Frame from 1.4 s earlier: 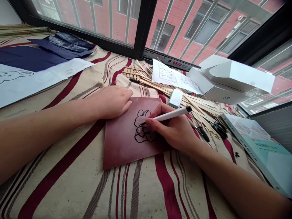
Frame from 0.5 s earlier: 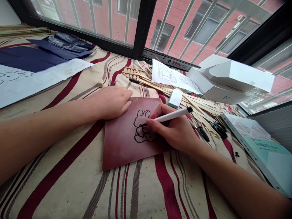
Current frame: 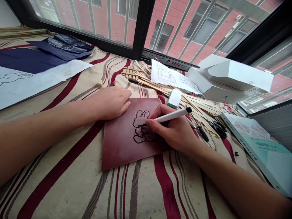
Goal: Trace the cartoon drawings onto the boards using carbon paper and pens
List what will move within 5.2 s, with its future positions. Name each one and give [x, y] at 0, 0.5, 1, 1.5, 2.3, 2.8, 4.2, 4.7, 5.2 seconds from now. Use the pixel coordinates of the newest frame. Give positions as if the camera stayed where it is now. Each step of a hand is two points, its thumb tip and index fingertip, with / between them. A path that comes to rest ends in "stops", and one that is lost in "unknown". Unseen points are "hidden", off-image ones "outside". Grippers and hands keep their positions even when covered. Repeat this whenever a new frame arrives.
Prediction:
white marker pen: [168, 116] [178, 114] [172, 113] [164, 114] [172, 109] [169, 112] [182, 113] [169, 120] [165, 121]
right hand: [144, 121]/[154, 124] [149, 115]/[159, 118] [147, 116]/[152, 117] [141, 119]/[148, 119] [149, 111]/[156, 114] [149, 113]/[155, 118] [155, 116]/[159, 119] [144, 124]/[153, 125] [143, 125]/[151, 126]

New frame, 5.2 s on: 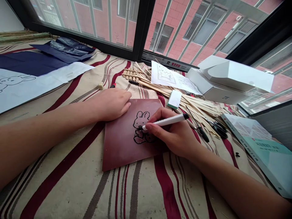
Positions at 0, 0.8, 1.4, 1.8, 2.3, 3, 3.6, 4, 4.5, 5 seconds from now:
white marker pen: [165, 122] [167, 123] [167, 123] [174, 116] [171, 121] [168, 124] [166, 124] [165, 123] [167, 121] [167, 124]
right hand: [143, 126]/[151, 127] [144, 126]/[153, 128] [144, 129]/[154, 129] [150, 117]/[159, 121] [147, 125]/[157, 126] [143, 130]/[153, 130] [142, 130]/[153, 130] [142, 130]/[153, 129] [145, 125]/[154, 126] [145, 128]/[154, 129]

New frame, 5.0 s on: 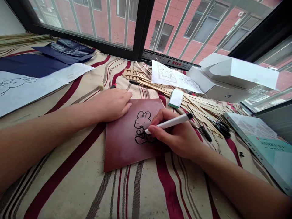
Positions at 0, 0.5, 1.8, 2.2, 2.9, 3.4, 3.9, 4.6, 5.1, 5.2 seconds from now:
white marker pen: [168, 123] [170, 123] [220, 115] [193, 120] [189, 113] [128, 78] [103, 81] [71, 84] stops
small beige eraser: [101, 88] [101, 88] [101, 88] [101, 88] [101, 88] hidden hidden [156, 109] [137, 115] [134, 118]
left hand: [130, 103]/[125, 105] [130, 104]/[125, 105] [141, 108]/[162, 100] [147, 120]/[167, 106] [143, 124]/[175, 84] [108, 87]/[116, 80] [105, 90]/[109, 91] [163, 115]/[162, 116] [125, 96]/[129, 94] [128, 100]/[130, 98]
right hand: [147, 128]/[155, 129] [147, 126]/[156, 128] [198, 115]/[188, 112] [181, 120]/[171, 115] [180, 112]/[175, 115] [160, 120]/[157, 106] [164, 115]/[160, 108] [162, 111]/[158, 103] [140, 125]/[134, 115] [136, 128]/[132, 120]

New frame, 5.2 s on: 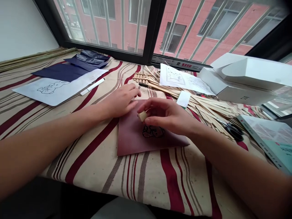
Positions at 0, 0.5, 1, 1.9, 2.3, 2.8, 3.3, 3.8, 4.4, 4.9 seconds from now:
small beige eraser: [142, 116] [142, 124] [141, 128] [139, 128] [142, 129] [139, 127] [158, 103] [155, 107] [143, 126] [142, 128]
left hand: [137, 101]/[139, 99] [139, 105]/[141, 102] stops
right hand: [144, 123]/[140, 116] [143, 126]/[139, 124] [143, 127]/[139, 129] [142, 126]/[139, 129] [144, 128]/[141, 130] [142, 126]/[138, 127] [161, 104]/[157, 95] [158, 108]/[159, 103] [147, 129]/[143, 129] [147, 129]/[143, 133]

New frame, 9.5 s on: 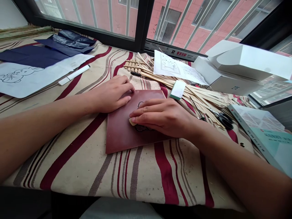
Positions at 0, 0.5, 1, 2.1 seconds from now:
small beige eraser: [132, 122] [135, 121] [130, 115] [132, 115]
right hand: [140, 122]/[135, 125] [141, 123]/[135, 126] [138, 117]/[133, 117] [141, 117]/[138, 122]

